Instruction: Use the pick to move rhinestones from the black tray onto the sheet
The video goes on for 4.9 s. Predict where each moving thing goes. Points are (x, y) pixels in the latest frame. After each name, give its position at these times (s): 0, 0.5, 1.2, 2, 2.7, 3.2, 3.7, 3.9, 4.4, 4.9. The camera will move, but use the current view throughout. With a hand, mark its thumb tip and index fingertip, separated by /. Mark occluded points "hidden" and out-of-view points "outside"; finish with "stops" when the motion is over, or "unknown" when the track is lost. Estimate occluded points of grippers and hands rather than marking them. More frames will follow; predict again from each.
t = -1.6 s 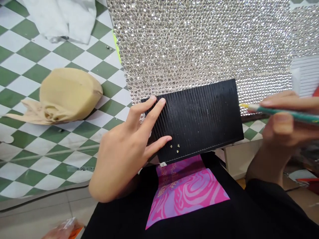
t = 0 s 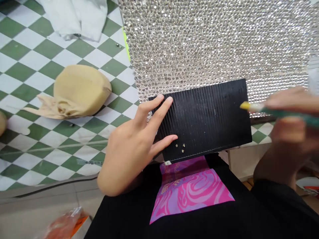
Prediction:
green rhinestone pick with yellow tip: (287, 115) (246, 174) (293, 110) outside (253, 181) (246, 184) (295, 108) outside outside outside
small silver rhinestone: (183, 145) (183, 145) (236, 105) (271, 74) hidden hidden hidden hidden hidden hidden
small silver rhinestone: (182, 151) (182, 151) (182, 151) (182, 151) (182, 151) (184, 151) (246, 103) (285, 76) (276, 73) (277, 73)
right hand: (281, 113)/(272, 100) (198, 153)/(190, 155) (280, 105)/(274, 104) (306, 70)/(299, 71) (201, 165)/(192, 162) (197, 162)/(190, 161) (277, 117)/(258, 120) outside/(293, 91) (312, 69)/(299, 72) (314, 69)/(303, 71)

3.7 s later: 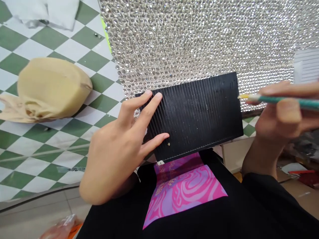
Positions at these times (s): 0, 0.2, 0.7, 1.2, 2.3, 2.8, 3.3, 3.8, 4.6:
green rhinestone pick with yellow tip: (285, 101) (309, 72) (309, 70) (312, 70) hidden (226, 168) (225, 168) (317, 92) outside
small silver rhinestone: (238, 98) (275, 69) (267, 67) (267, 67) hidden hidden hidden hidden hidden
small silver rhinestone: (168, 144) (168, 144) (168, 144) (168, 144) (168, 144) (168, 144) (166, 146) (261, 86) (267, 68)
right hand: (268, 110)/(250, 114) (310, 75)/(282, 84) (300, 62)/(288, 65) (302, 62)/(292, 64) unknown

